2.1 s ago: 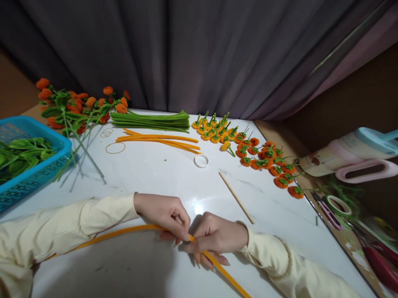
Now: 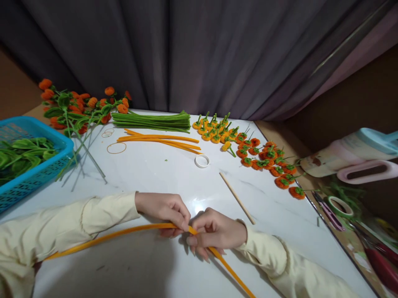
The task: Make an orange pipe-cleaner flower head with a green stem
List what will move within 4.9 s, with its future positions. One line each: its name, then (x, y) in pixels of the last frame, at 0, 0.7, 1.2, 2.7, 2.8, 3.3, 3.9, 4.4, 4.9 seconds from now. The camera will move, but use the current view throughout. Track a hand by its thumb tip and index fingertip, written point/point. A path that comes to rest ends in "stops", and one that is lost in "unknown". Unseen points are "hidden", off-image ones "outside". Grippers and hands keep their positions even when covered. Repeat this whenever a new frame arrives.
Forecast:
long orange pipe cleaner: (192, 230) (192, 243) (190, 239) (194, 231) stops
left hand: (191, 231)/(176, 234) (186, 249)/(173, 258) (191, 260)/(178, 259) (205, 225)/(178, 228) (205, 225)/(180, 232) (199, 234)/(188, 241) (195, 226)/(189, 240) (192, 230)/(186, 236) (192, 228)/(190, 233)
right hand: (188, 241)/(192, 253) (197, 252)/(200, 260) (196, 249)/(200, 258) (197, 241)/(201, 259) (197, 241)/(202, 259) (198, 241)/(203, 257) stops

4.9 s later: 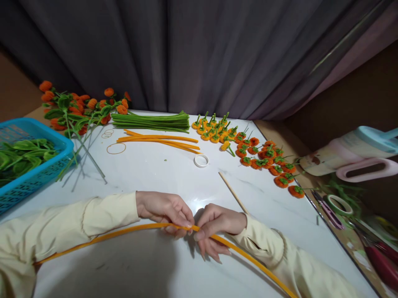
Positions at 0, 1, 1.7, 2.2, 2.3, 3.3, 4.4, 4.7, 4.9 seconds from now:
long orange pipe cleaner: (195, 228) (194, 230) (193, 231) (192, 231) (192, 232) (191, 228) (175, 95) (184, 127) (220, 112)
left hand: (191, 227)/(189, 232) (191, 235)/(184, 239) (187, 234)/(185, 242) (184, 232)/(189, 246) (184, 234)/(188, 248) (184, 224)/(182, 237) (178, 97)/(190, 74) (233, 189)/(245, 164) (231, 199)/(237, 183)
right hand: (197, 236)/(203, 253) (197, 238)/(203, 254) (198, 238)/(204, 255) (199, 240)/(204, 256) (199, 239)/(203, 256) (199, 239)/(205, 257) (187, 211)/(175, 194) (282, 199)/(260, 198) (347, 208)/(306, 195)

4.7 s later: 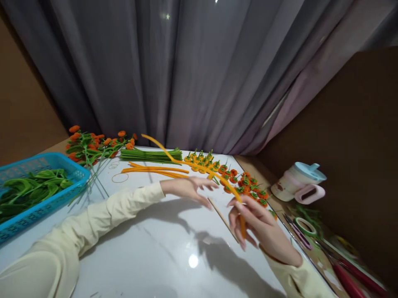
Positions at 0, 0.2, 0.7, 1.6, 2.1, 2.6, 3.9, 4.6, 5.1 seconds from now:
long orange pipe cleaner: (180, 163) (201, 155) (210, 144) (119, 170) (119, 159) (117, 158) (115, 158) (121, 156) (134, 134)
wooden stick: (223, 219) (223, 219) (219, 210) (197, 184) (196, 183) (201, 190) (205, 205) (206, 223) (197, 216)
left hand: (212, 205)/(220, 188) (216, 220)/(220, 206) (214, 209)/(210, 211) (181, 192)/(180, 202) (179, 184)/(179, 196) (179, 186)/(187, 195) (180, 189)/(178, 199) (182, 193)/(176, 204) (179, 196)/(177, 203)
right hand: (235, 205)/(227, 208) (266, 208)/(253, 206) (244, 217)/(231, 205) (191, 198)/(177, 186) (187, 197)/(178, 196) (180, 197)/(177, 208) (183, 200)/(182, 204) (186, 204)/(180, 208) (182, 198)/(182, 208)

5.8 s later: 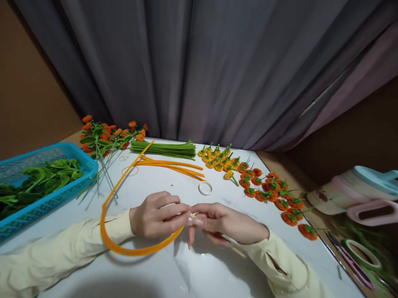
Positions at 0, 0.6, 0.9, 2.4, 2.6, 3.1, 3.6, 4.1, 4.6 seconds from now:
long orange pipe cleaner: (104, 209) (91, 207) (92, 211) (134, 101) (193, 114) (196, 149) (194, 149) (197, 147) (196, 146)
wooden stick: (218, 235) (201, 215) (200, 214) (217, 221) (217, 223) (219, 220) (218, 220) (226, 212) (225, 194)
left hand: (184, 218)/(186, 218) (184, 213)/(187, 211) (185, 213)/(187, 218) (194, 208)/(185, 218) (194, 208)/(183, 220) (195, 205)/(189, 218) (193, 202)/(183, 223) (195, 201)/(189, 221) (189, 189)/(184, 207)
right hand: (191, 219)/(180, 223) (193, 217)/(187, 215) (195, 219)/(185, 211) (209, 234)/(185, 219) (204, 232)/(186, 217) (198, 225)/(188, 210) (199, 227)/(188, 209) (204, 214)/(194, 200) (211, 228)/(195, 216)

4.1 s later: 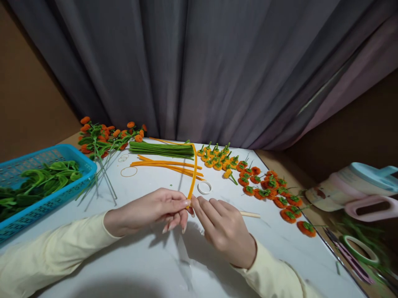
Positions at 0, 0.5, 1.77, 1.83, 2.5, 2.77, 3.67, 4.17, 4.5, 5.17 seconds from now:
long orange pipe cleaner: (194, 147) (194, 146) (175, 148) (176, 150) (229, 121) hidden (192, 210) (188, 225) (187, 229) (184, 206)
wooden stick: (224, 210) (222, 193) (191, 152) (190, 149) hidden hidden (232, 254) (222, 249) (222, 250) (214, 191)
left hand: (193, 200)/(187, 220) (187, 188)/(183, 206) (145, 171)/(158, 157) (145, 169)/(157, 156) unknown
right hand: (202, 213)/(192, 200) (209, 226)/(193, 215) (164, 172)/(149, 182) (162, 169)/(146, 177) unknown

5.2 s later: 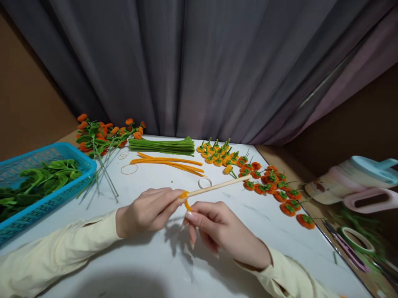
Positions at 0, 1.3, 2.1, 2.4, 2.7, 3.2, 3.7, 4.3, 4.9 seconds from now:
long orange pipe cleaner: (186, 202) (195, 225) (195, 207) (193, 212) (190, 215) (244, 249) (187, 213) (232, 273) (248, 268)
wooden stick: (216, 187) (231, 248) (206, 213) (203, 218) (230, 242) (230, 248) (228, 237) (219, 222) (196, 205)
left hand: (179, 202)/(189, 199) (186, 225)/(192, 234) (189, 205)/(190, 207) (189, 208)/(185, 225) (185, 213)/(188, 226) (182, 216)/(190, 225) (179, 212)/(191, 220) (175, 216)/(196, 209) (180, 199)/(188, 203)
right hand: (186, 212)/(190, 235) (193, 218)/(198, 233) (201, 204)/(203, 220) (203, 212)/(201, 227) (192, 212)/(197, 228) (193, 216)/(196, 232) (187, 210)/(194, 229) (189, 220)/(180, 240) (186, 218)/(190, 239)

